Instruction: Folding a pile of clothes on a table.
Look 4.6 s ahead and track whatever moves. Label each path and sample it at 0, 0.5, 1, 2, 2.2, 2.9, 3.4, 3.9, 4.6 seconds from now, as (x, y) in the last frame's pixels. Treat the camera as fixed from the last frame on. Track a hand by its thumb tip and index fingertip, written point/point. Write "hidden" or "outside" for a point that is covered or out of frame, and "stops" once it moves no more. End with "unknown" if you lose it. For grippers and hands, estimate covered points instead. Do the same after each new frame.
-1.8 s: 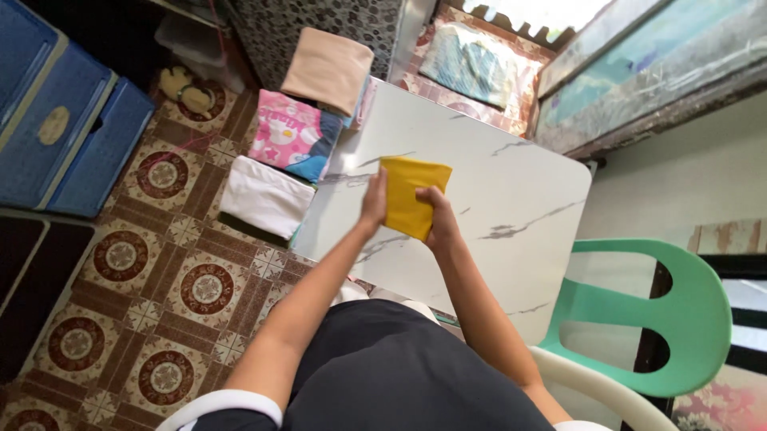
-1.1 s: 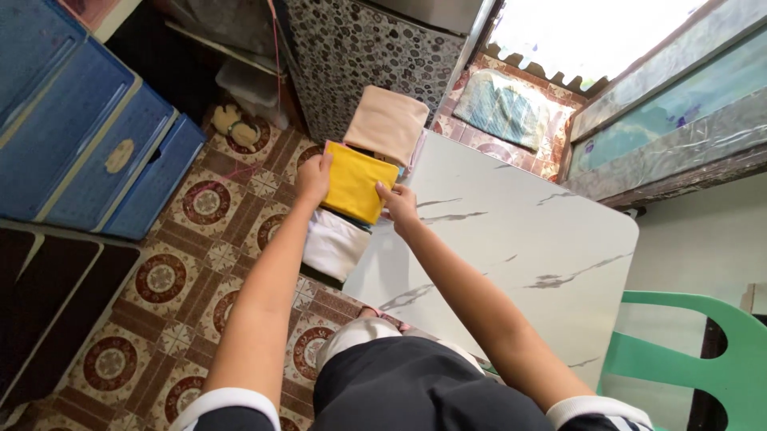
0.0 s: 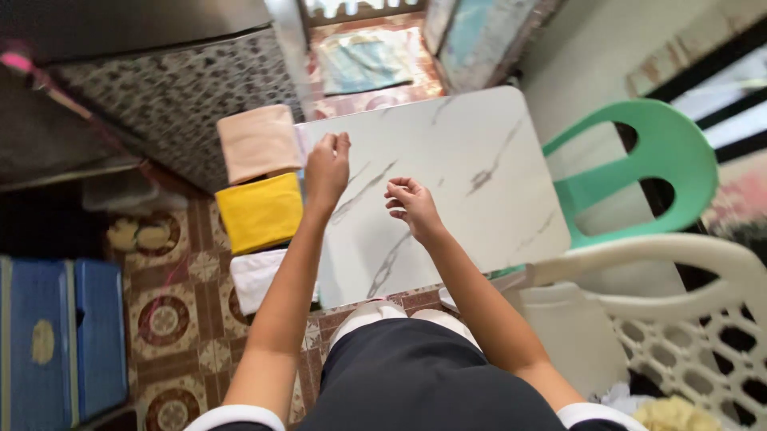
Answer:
pale yellow printed shirt: (674, 417) (674, 417) (674, 417) (606, 395) (650, 421) outside (681, 306) (595, 109) (454, 170)
left hand: (343, 133)/(343, 146) (532, 187)/(519, 197) (645, 359)/(625, 357) (604, 397)/(591, 389) (607, 396)/(595, 387) (641, 374)/(634, 359) (647, 279)/(649, 268) (498, 100)/(485, 95) (428, 217)/(426, 208)
right hand: (391, 186)/(391, 184) (568, 246)/(565, 245) (658, 426)/(654, 425) outside outside outside outside (709, 117)/(719, 86) (499, 222)/(511, 214)

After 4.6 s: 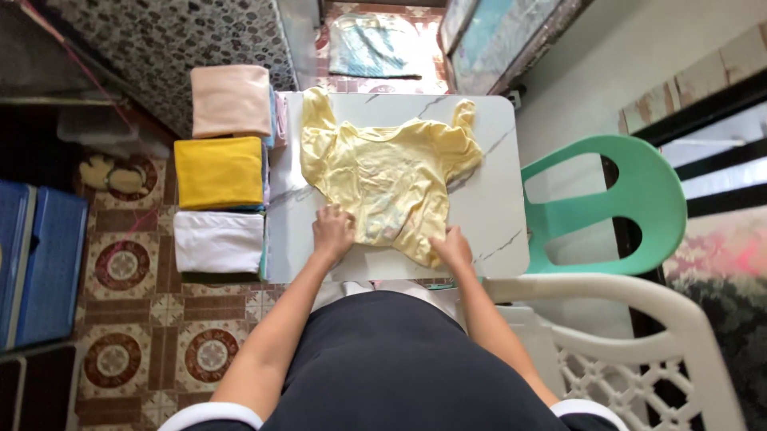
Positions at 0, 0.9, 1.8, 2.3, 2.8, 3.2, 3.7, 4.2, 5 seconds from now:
pale yellow printed shirt: (389, 180) (382, 177) (385, 172) (402, 196) (412, 196) (392, 177) (426, 204) (416, 194) (445, 196)
left hand: (353, 229)/(352, 218) (405, 203)/(408, 202) (419, 175)/(421, 175) (376, 168)/(380, 166) (377, 175)/(370, 171) (436, 195)/(430, 180) (392, 143)/(405, 150) (364, 134)/(343, 123) (368, 180)/(379, 182)
right hand: (430, 239)/(446, 230) (423, 189)/(421, 187) (459, 179)/(450, 178) (458, 204)/(466, 200) (479, 201)/(492, 176) (416, 181)/(402, 178) (410, 183)/(402, 168) (473, 157)/(439, 150) (515, 151)/(482, 149)

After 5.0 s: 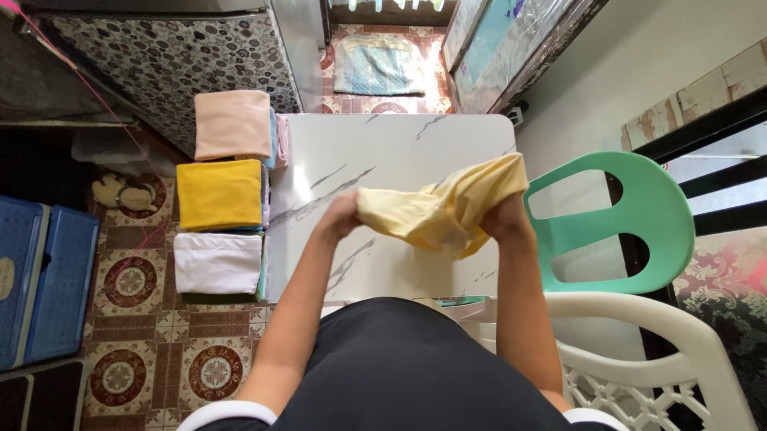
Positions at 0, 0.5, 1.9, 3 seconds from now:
pale yellow printed shirt: (441, 210) (431, 185) (401, 204) (428, 214)
left hand: (367, 193)/(377, 195) (336, 170)/(328, 154) (368, 204)/(378, 190) (248, 136)/(248, 127)
right hand: (509, 167)/(477, 164) (475, 198)/(490, 145) (405, 214)/(404, 197) (490, 223)/(490, 211)

